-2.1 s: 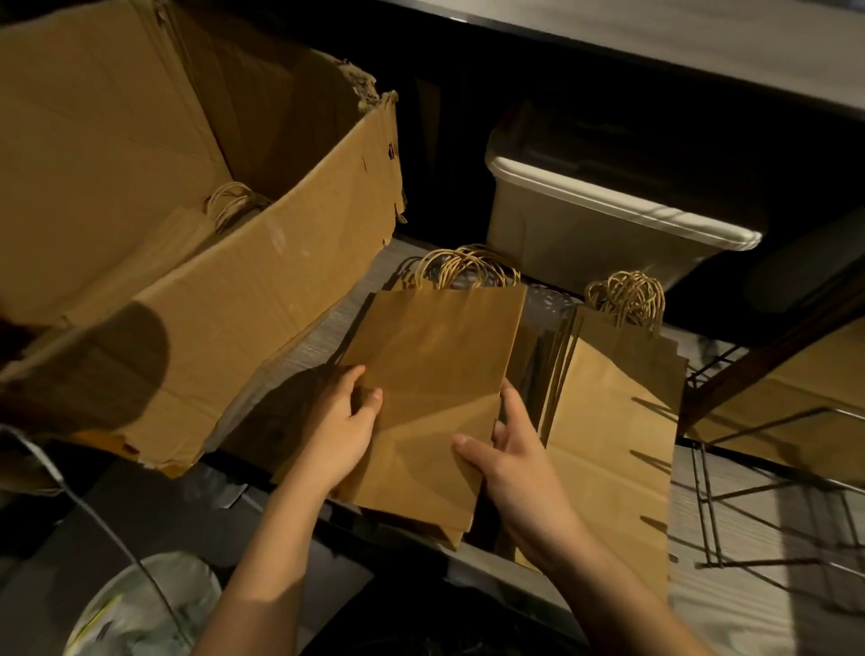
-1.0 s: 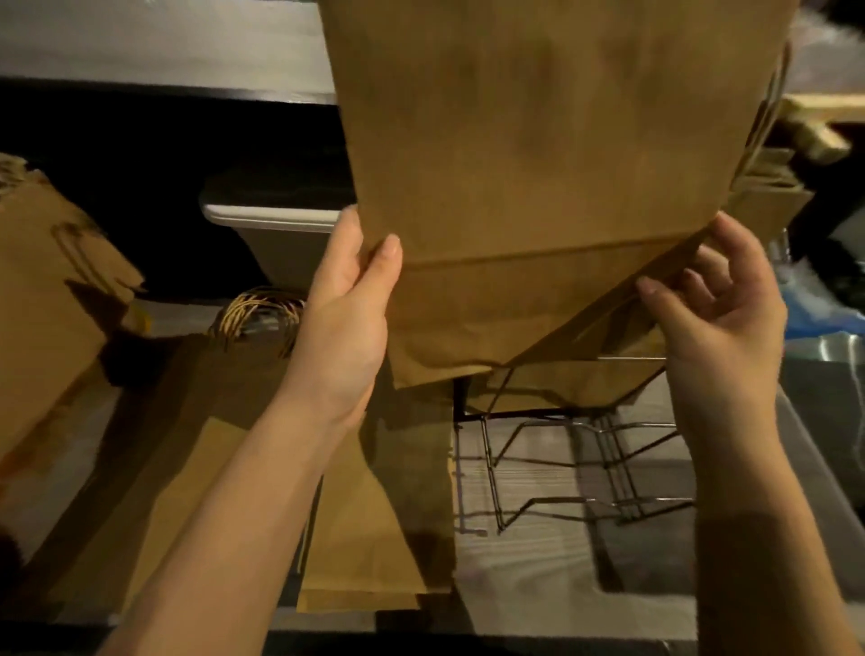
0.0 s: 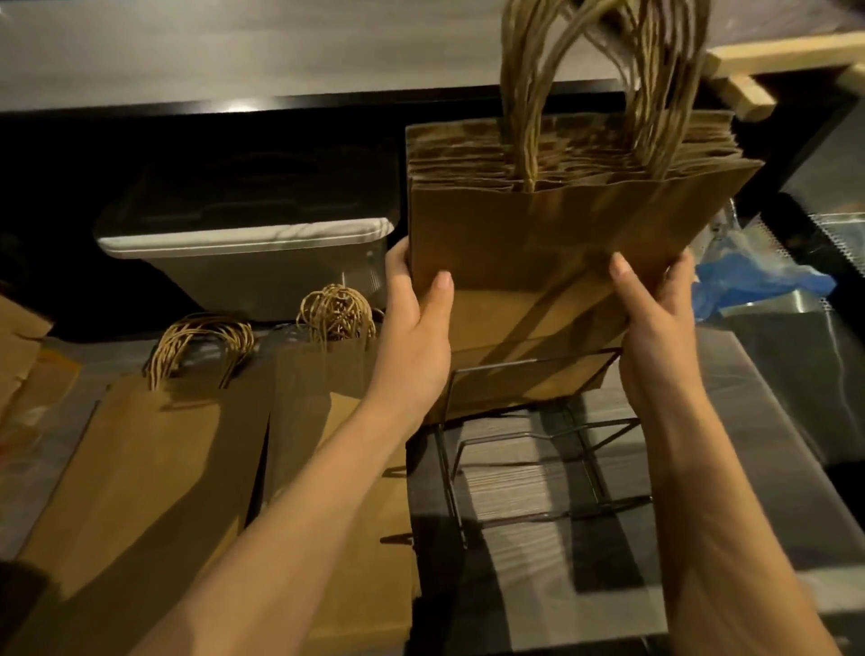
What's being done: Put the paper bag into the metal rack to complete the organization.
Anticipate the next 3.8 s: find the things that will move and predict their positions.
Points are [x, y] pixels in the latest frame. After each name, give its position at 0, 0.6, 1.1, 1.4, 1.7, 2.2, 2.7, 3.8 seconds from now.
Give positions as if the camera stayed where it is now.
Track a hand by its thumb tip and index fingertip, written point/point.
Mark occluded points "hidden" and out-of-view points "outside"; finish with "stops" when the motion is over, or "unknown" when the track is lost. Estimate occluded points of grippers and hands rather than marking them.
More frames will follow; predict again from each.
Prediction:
large brown paper bag: [149, 507] [149, 507] [149, 507] [149, 507] [142, 532] [126, 521] [176, 504] [557, 93]
left hand: [445, 264]/[438, 224] [408, 326]/[380, 283] [106, 464]/[107, 425] [68, 533]/[47, 505] [91, 552]/[54, 523] [37, 552]/[36, 531] [38, 537]/[51, 514] [377, 226]/[351, 135]
right hand: [613, 256]/[648, 224] [498, 326]/[601, 247] [185, 481]/[189, 382] [156, 537]/[201, 453] [131, 582]/[214, 487] [94, 548]/[148, 476] [138, 545]/[102, 460] [630, 253]/[708, 195]

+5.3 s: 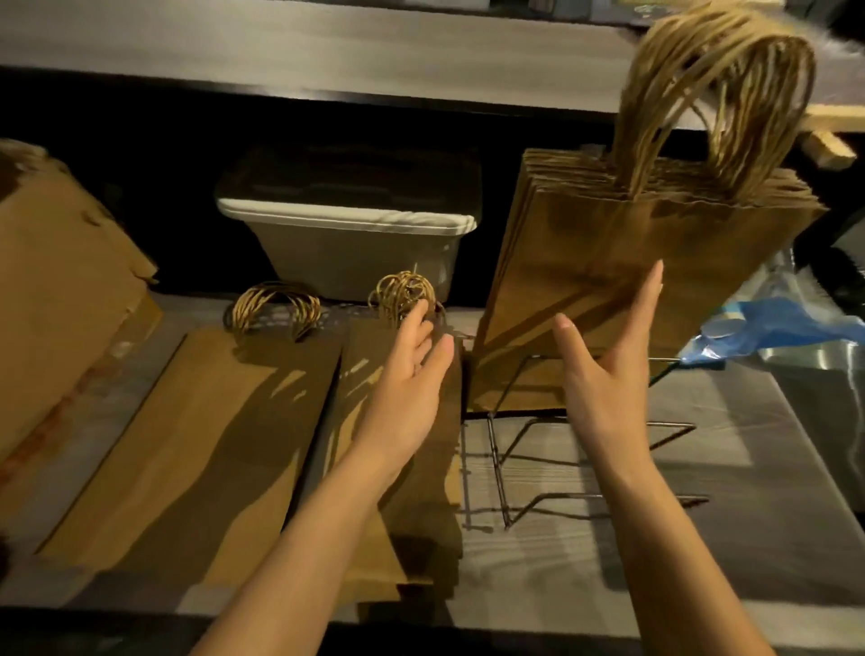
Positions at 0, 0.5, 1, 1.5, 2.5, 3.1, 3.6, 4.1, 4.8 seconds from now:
large brown paper bag: [210, 453] [210, 453] [255, 448] [265, 439] [352, 375] [588, 138] [629, 253] [601, 307] [602, 322]
left hand: [450, 328]/[429, 287] [198, 384]/[195, 353] [163, 456]/[132, 427] [160, 465]/[137, 423] [193, 405]/[186, 396] [429, 217]/[427, 169] [542, 265]/[508, 205] [539, 282]/[509, 235] [470, 364]/[446, 310]
right hand: [560, 312]/[663, 257] [261, 402]/[305, 324] [228, 466]/[289, 413] [226, 442]/[266, 399] [408, 394]/[393, 333] [714, 247]/[745, 181] [708, 314]/[778, 261] [682, 285]/[741, 246] [537, 348]/[633, 281]

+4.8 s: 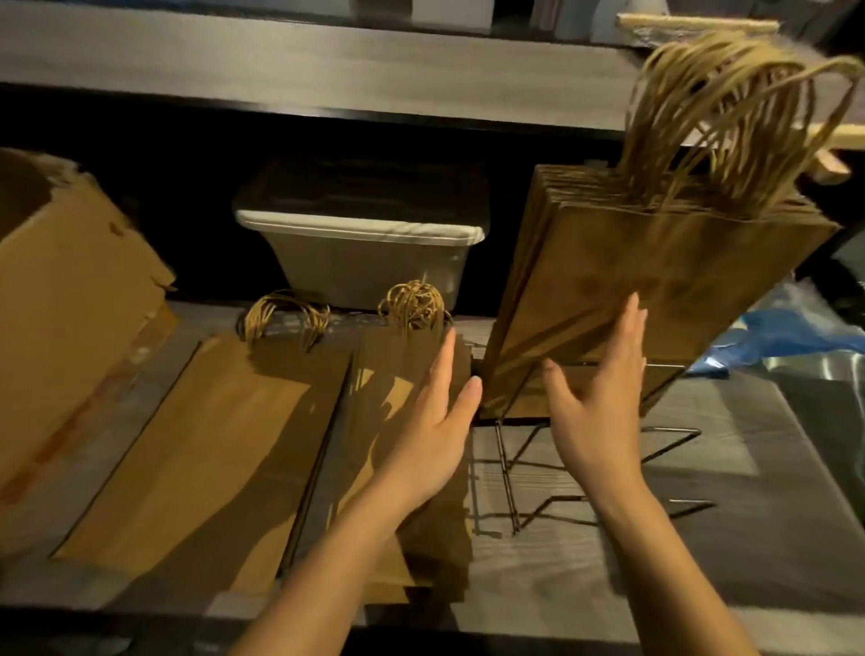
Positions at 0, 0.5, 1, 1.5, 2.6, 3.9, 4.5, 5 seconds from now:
large brown paper bag: [216, 460] [216, 460] [229, 460] [218, 460] [443, 241] [633, 310] [491, 375] [491, 375]
left hand: [480, 370]/[456, 318] [204, 417]/[201, 391] [150, 472]/[133, 448] [144, 467]/[129, 444] [327, 340]/[316, 310] [554, 331]/[509, 271] [419, 395]/[418, 348] [189, 476]/[181, 447]
right hand: [544, 355]/[637, 290] [288, 444]/[298, 365] [231, 517]/[281, 434] [251, 460]/[297, 411] [569, 329]/[605, 252] [668, 320]/[756, 268] [488, 382]/[578, 304] [250, 494]/[284, 407]

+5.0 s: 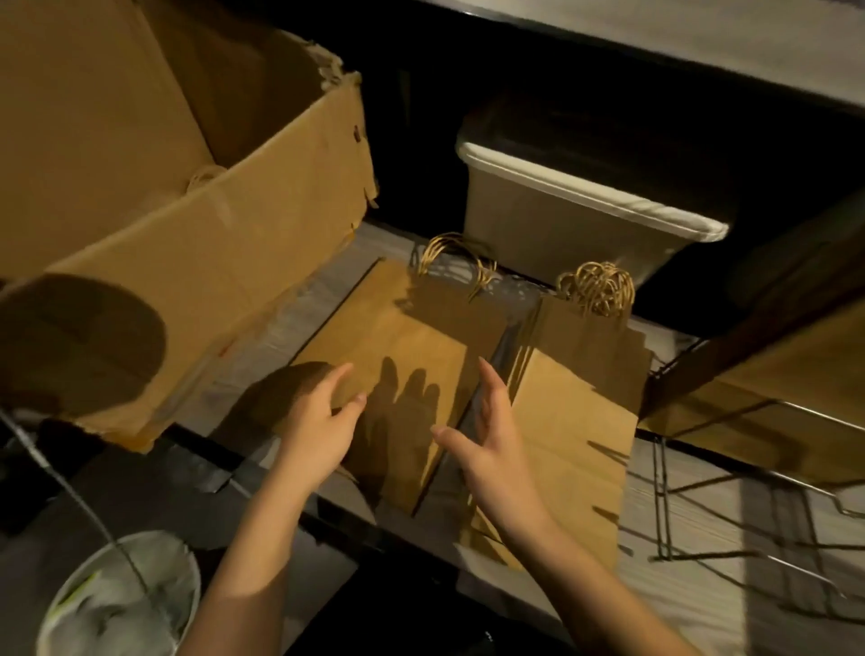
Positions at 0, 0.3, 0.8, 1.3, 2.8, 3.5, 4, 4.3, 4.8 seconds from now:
large brown paper bag: [392, 379] [390, 374] [391, 371] [424, 364] outside outside stops
left hand: [366, 385]/[357, 356] [338, 380]/[303, 353] [335, 364]/[304, 352] [340, 352]/[323, 338] [847, 322]/outside [829, 371]/[783, 284] [562, 338]/[548, 287] [400, 336]/[387, 303] [352, 364]/[319, 334]
right hand: [430, 424]/[472, 353] [399, 417]/[455, 376] [434, 361]/[475, 330] [467, 345]/[477, 303] outside outside [614, 373]/[740, 309] [460, 391]/[515, 335] [408, 404]/[463, 374]

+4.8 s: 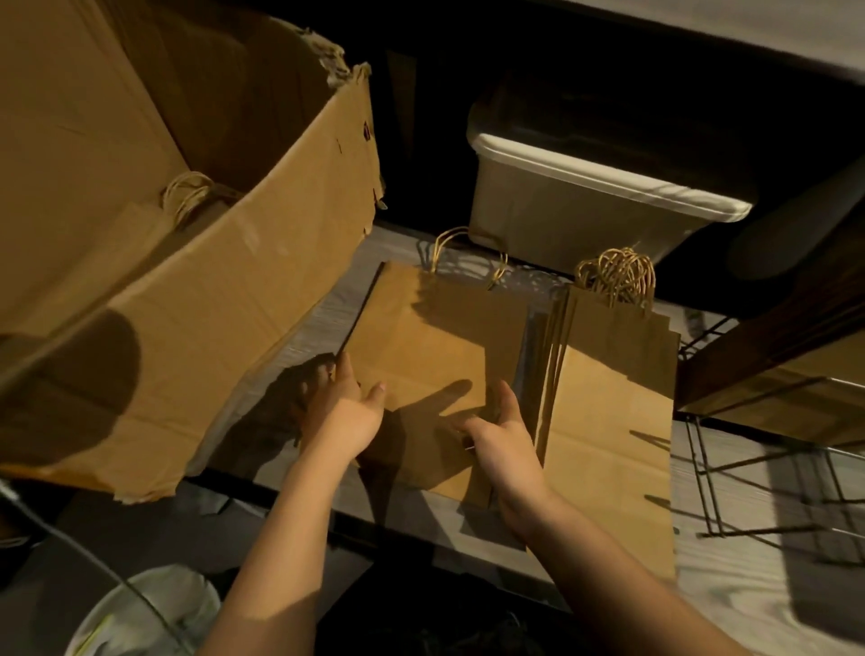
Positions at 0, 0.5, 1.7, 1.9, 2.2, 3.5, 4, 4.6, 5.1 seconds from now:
large brown paper bag: [426, 379] [439, 388] outside outside outside outside outside outside outside
left hand: [380, 377]/[337, 348] [369, 335]/[351, 336] outside outside outside outside outside [738, 401]/[675, 343] [566, 404]/[531, 362]
right hand: [450, 415]/[495, 376] [522, 363]/[557, 324] outside outside outside outside outside outside [644, 458]/[674, 403]

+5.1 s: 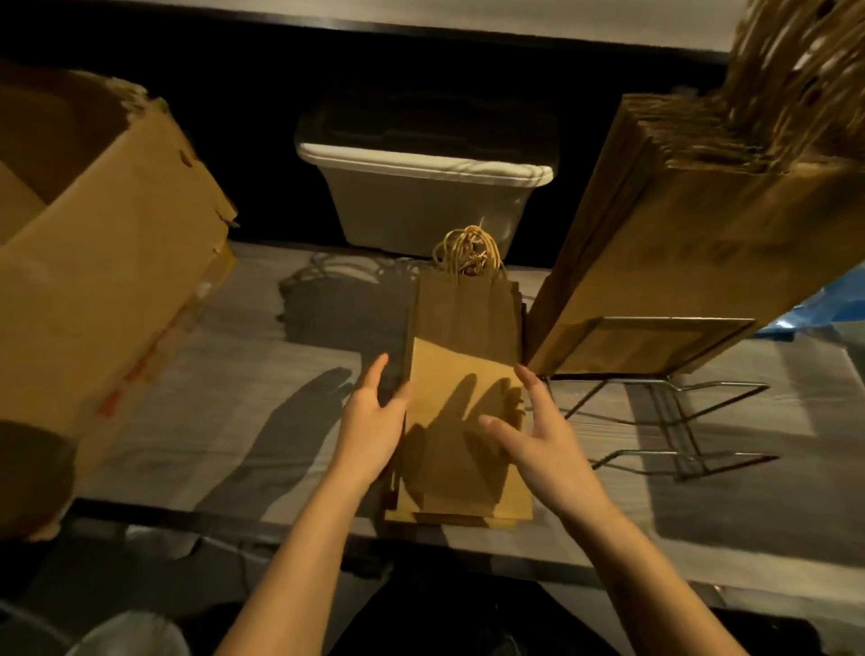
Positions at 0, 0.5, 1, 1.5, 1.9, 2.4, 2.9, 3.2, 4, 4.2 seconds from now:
bunch of small brown paper bags: [464, 392] [450, 396] [429, 398] [569, 242] [748, 193] [711, 335] [699, 339] [695, 354] [698, 336] [698, 336]
left hand: [411, 376]/[385, 345] [409, 393]/[389, 367] [363, 387]/[373, 385] [518, 286]/[557, 283] [687, 222]/[709, 220] [670, 296]/[699, 288] [655, 299]/[692, 278] [654, 293]/[691, 283] [472, 348]/[478, 318] [413, 374]/[382, 339]
right hand: [471, 410]/[509, 358] [443, 427]/[488, 370] [491, 437]/[512, 348] [672, 345]/[704, 297] [750, 299]/[814, 253] [765, 323]/[798, 286] [766, 316]/[805, 280] [761, 323]/[791, 293] [630, 391]/[690, 312] [471, 440]/[502, 354]

